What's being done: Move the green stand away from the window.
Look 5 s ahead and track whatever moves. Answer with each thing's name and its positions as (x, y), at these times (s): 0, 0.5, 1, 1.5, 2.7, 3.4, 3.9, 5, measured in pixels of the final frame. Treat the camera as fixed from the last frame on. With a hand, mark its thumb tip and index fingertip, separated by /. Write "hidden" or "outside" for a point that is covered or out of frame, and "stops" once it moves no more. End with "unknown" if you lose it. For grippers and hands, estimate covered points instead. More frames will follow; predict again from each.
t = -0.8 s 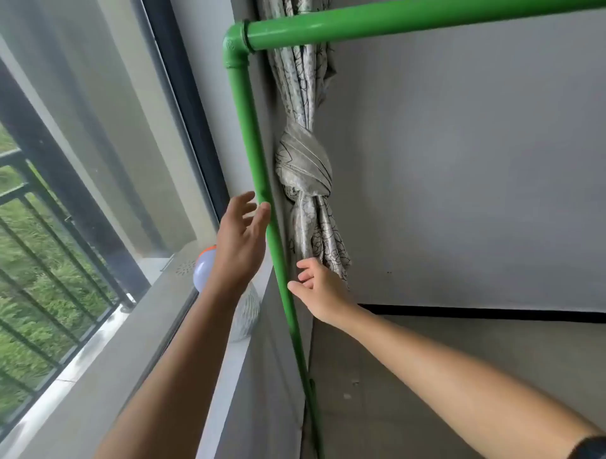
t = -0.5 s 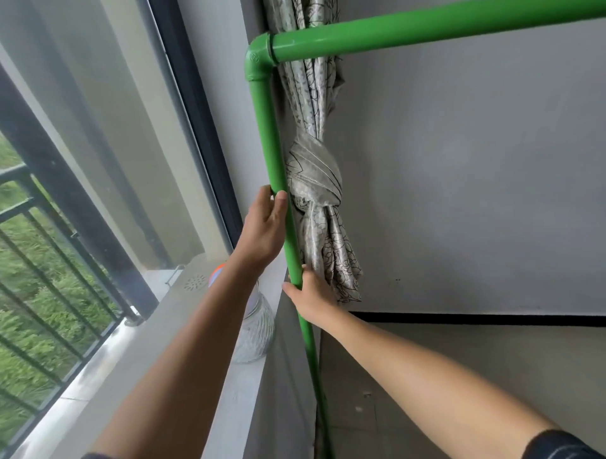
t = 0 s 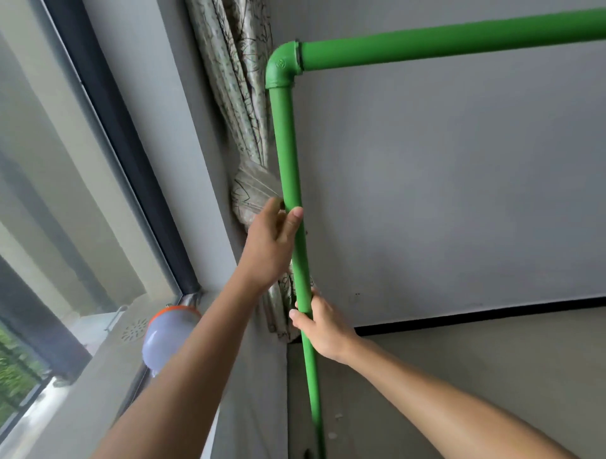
green pipe clothes stand: (289, 170) (454, 155) (587, 140) outside outside outside outside outside
left hand: (303, 205)/(293, 222) (461, 191)/(443, 202) (585, 181)/(588, 170) outside outside outside outside outside
right hand: (291, 310)/(300, 305) (414, 295)/(416, 295) (509, 263)/(516, 280) outside outside outside (599, 175)/(605, 181) outside

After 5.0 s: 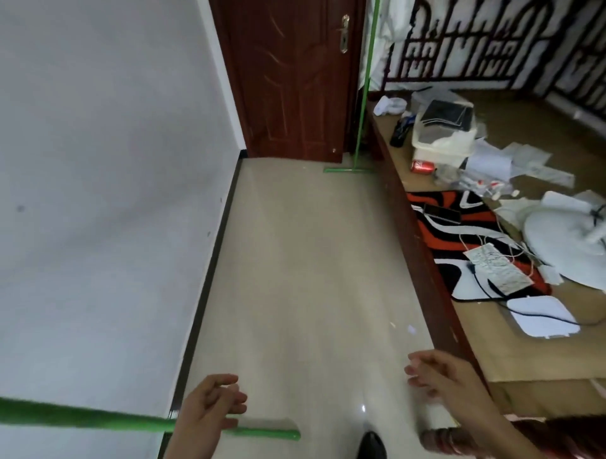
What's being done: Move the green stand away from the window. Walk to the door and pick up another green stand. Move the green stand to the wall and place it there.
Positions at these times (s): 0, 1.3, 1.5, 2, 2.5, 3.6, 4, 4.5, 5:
green pipe clothes stand: (367, 80) (367, 80) (367, 80) (367, 80) (367, 80) (312, 8) (271, 11) (230, 12) (213, 10)
left hand: (233, 391)/(240, 386) (317, 128)/(320, 129) (324, 101)/(327, 100) (317, 78)/(319, 77) (316, 55)/(317, 55) (288, 53)/(288, 54) (261, 55)/(262, 54) (244, 51)/(245, 51) outside
right hand: (413, 365)/(408, 363) (406, 133)/(404, 133) (398, 103)/(396, 102) (373, 77)/(372, 79) (368, 44)/(369, 45) (308, 19)/(312, 29) (270, 26)/(275, 34) (236, 30)/(239, 34) (234, 38)/(231, 36)

